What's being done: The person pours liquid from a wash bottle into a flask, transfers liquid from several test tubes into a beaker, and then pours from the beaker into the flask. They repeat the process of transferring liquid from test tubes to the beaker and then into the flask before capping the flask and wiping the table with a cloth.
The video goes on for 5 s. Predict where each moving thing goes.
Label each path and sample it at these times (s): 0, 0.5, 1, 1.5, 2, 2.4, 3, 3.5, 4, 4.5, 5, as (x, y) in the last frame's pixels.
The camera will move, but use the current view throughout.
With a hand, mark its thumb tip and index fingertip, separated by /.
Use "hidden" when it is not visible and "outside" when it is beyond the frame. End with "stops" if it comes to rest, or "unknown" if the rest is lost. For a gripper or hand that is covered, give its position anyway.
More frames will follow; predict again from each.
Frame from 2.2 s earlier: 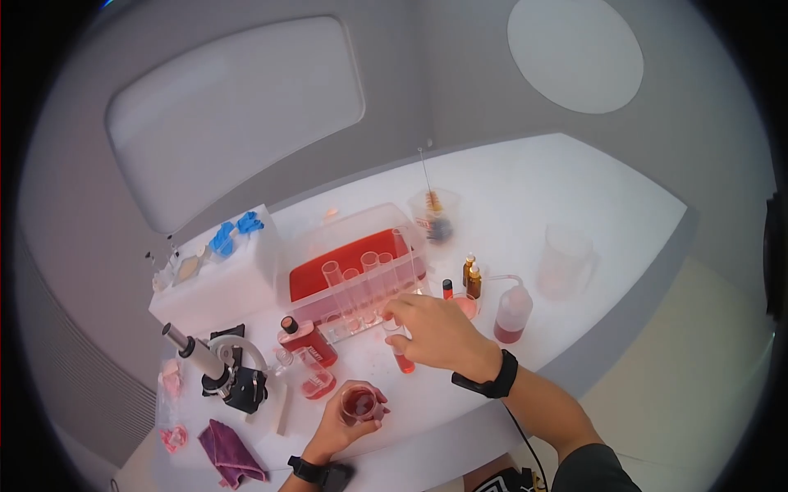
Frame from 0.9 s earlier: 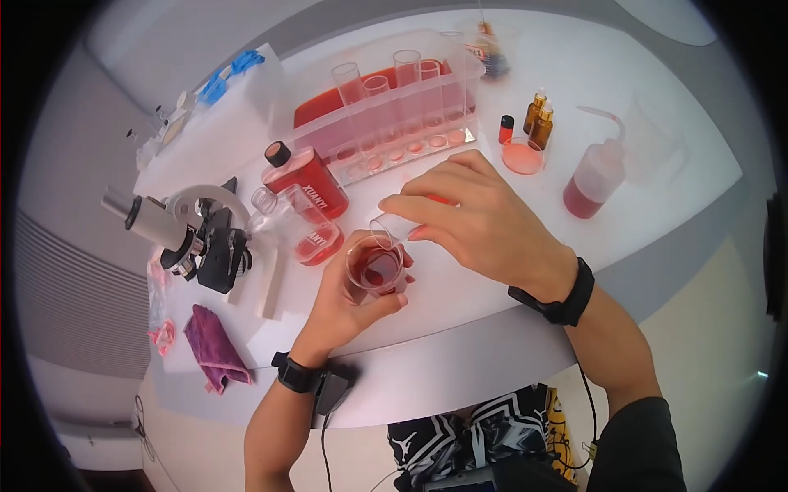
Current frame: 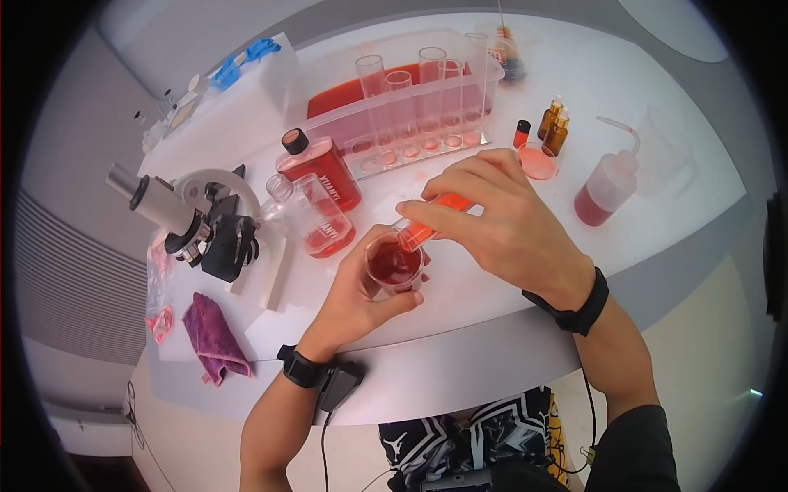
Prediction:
glass test tube with red liquid: (432, 219) (432, 219) (435, 219) (329, 108) (324, 109) (333, 100) (343, 118) (350, 132) stops
small glass beaker: (395, 261) (396, 262) (398, 265) (394, 259) (397, 261) (394, 261) (396, 255) (397, 258) (399, 274) (441, 271) (473, 270)
left hand: (422, 301)/(417, 244) (423, 303)/(416, 242) (420, 304)/(416, 249) (419, 295)/(412, 248) (419, 298)/(413, 248) (419, 296)/(412, 248) (420, 296)/(410, 241) (424, 294)/(412, 238) (431, 312)/(398, 222) (268, 270)/(245, 241) (309, 235)/(277, 198)
right hand: (455, 222)/(418, 213) (456, 221)/(418, 215) (437, 242)/(428, 199) (332, 97)/(327, 44) (327, 107)/(314, 75) (332, 102)/(319, 69) (318, 111)/(306, 81) (382, 291)/(401, 217) (385, 305)/(409, 239) (419, 311)/(436, 244) (455, 315)/(468, 238)

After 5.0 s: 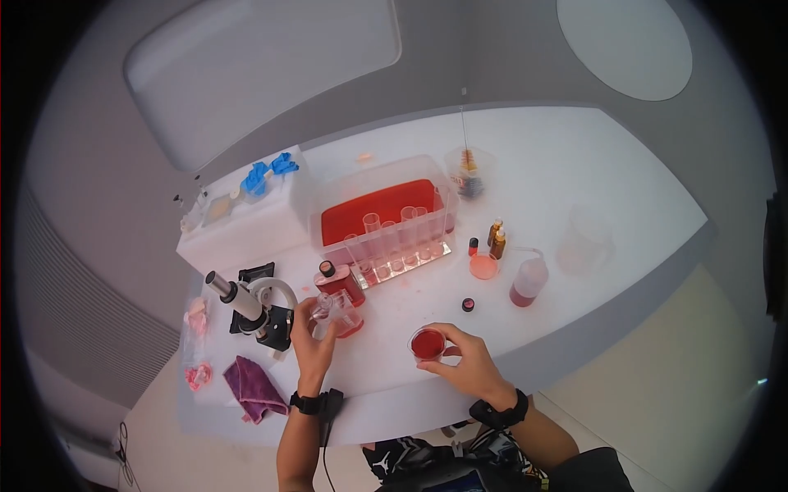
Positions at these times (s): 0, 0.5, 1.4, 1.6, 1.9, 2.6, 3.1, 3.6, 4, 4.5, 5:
small glass beaker: (428, 344) (415, 323) (386, 314) (383, 313) stops
clear flat flask bottle: (337, 316) (377, 341) stops
left hand: (336, 324)/(314, 299) (370, 353)/(363, 321) (370, 356)/(366, 326) stops
right hand: (420, 366)/(426, 329) (411, 348)/(407, 307) (393, 338)/(373, 300) (392, 337)/(369, 299) (392, 338)/(368, 300) (393, 336)/(367, 301) (392, 336)/(364, 299) stops

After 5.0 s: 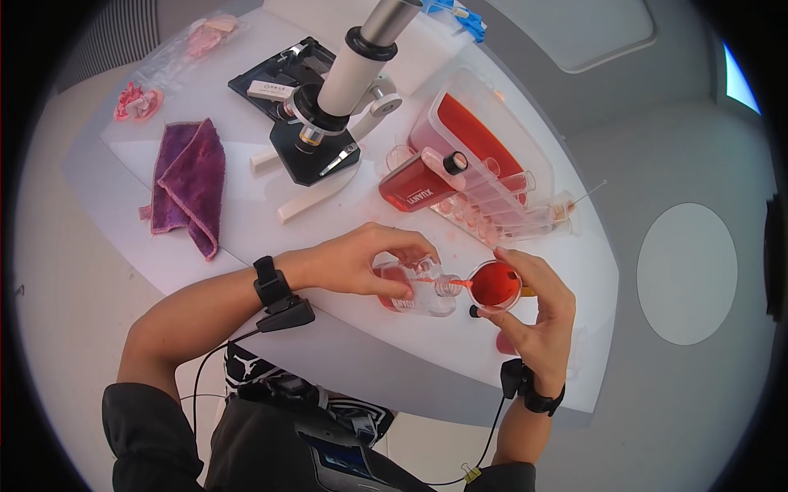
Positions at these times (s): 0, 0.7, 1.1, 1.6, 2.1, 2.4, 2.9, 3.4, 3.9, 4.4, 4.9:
small glass beaker: (496, 285) (495, 285) (494, 285) (494, 286) (492, 286) (490, 285) (487, 285) (480, 284) (474, 287) (476, 288) (494, 266)
clear flat flask bottle: (416, 288) (416, 287) (415, 287) (416, 287) (416, 287) (415, 288) (415, 288) (412, 289) (413, 288) (411, 286) (409, 268)
left hand: (406, 298)/(430, 263) (406, 297)/(430, 262) (406, 297)/(431, 262) (405, 296)/(430, 262) (403, 296)/(431, 263) (403, 297)/(431, 264) (404, 297)/(432, 263) (406, 297)/(431, 263) (406, 298)/(430, 264) (405, 298)/(428, 263) (403, 283)/(423, 246)
right hand: (480, 313)/(499, 255) (481, 313)/(499, 256) (482, 314)/(498, 255) (484, 315)/(498, 257) (486, 317)/(497, 255) (486, 318)/(494, 257) (486, 318)/(489, 258) (483, 317)/(482, 257) (486, 314)/(474, 259) (484, 315)/(479, 260) (475, 279)/(497, 245)

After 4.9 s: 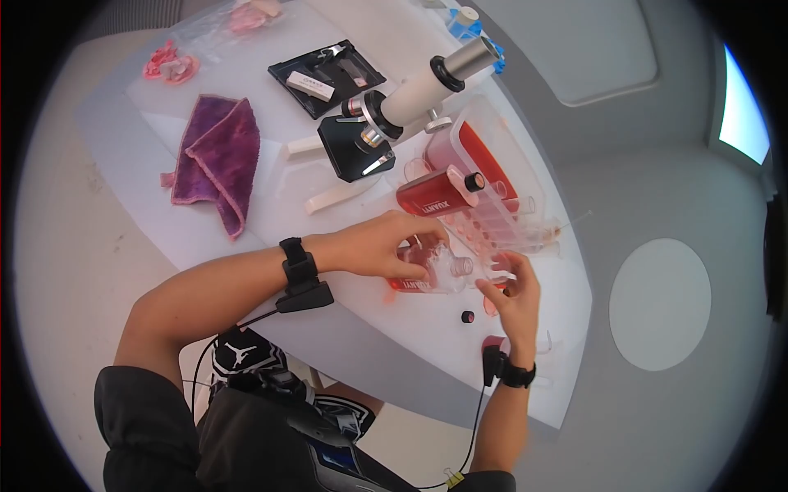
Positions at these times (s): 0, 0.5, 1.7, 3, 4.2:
plastic squeeze wash bottle: (496, 344) (496, 344) (502, 339) (490, 312) (493, 307)
right hand: (478, 284)/(498, 256) (471, 307)/(499, 284) (526, 355)/(533, 337) (471, 327)/(505, 312) (473, 318)/(505, 303)

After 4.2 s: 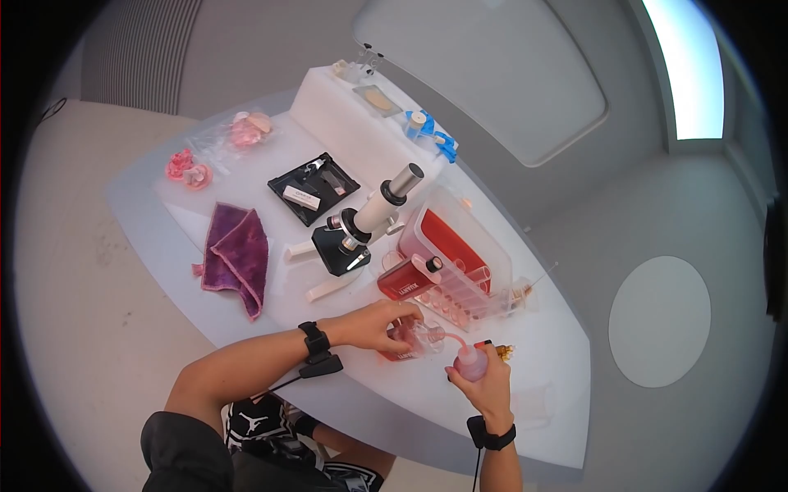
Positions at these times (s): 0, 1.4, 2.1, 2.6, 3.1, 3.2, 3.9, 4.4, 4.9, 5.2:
right hand: (448, 370)/(473, 354) (446, 368)/(472, 354) (444, 370)/(471, 357) (443, 368)/(472, 357) (450, 369)/(481, 356) (451, 370)/(480, 356) (466, 347)/(468, 353) (485, 338)/(479, 351) (474, 335)/(475, 341) (477, 331)/(478, 344)

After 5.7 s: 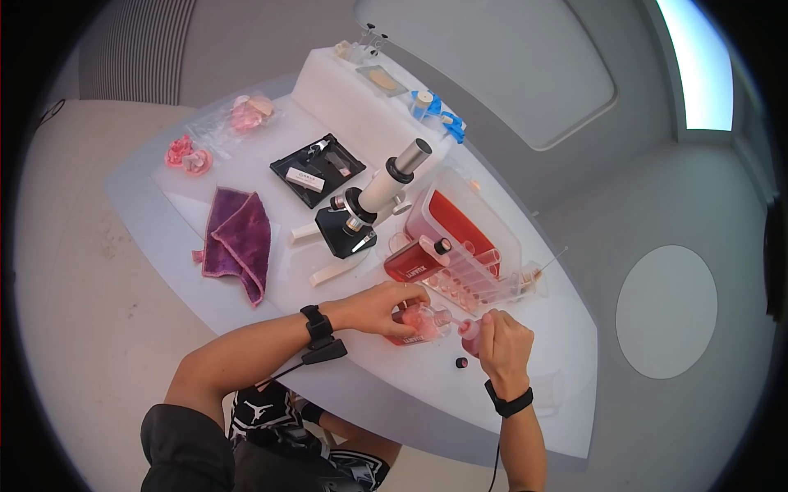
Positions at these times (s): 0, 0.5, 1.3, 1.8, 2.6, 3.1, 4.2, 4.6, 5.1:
clear flat flask bottle: (419, 323) (419, 323) (419, 322) (432, 329) (443, 339) (443, 338) (404, 313) stops
left hand: (413, 333)/(422, 307) (412, 333)/(422, 307) (412, 332)/(422, 306) (433, 330)/(451, 299) (461, 353)/(483, 326) (462, 335)/(481, 302) (398, 338)/(416, 315) stops
right hand: (487, 315)/(489, 331) (484, 315)/(486, 328) (491, 312)/(486, 330) (484, 313)/(493, 317) (473, 330)/(497, 315) (467, 341)/(486, 325) (466, 341)/(482, 319) (455, 341)/(479, 320) (463, 347)/(481, 320)

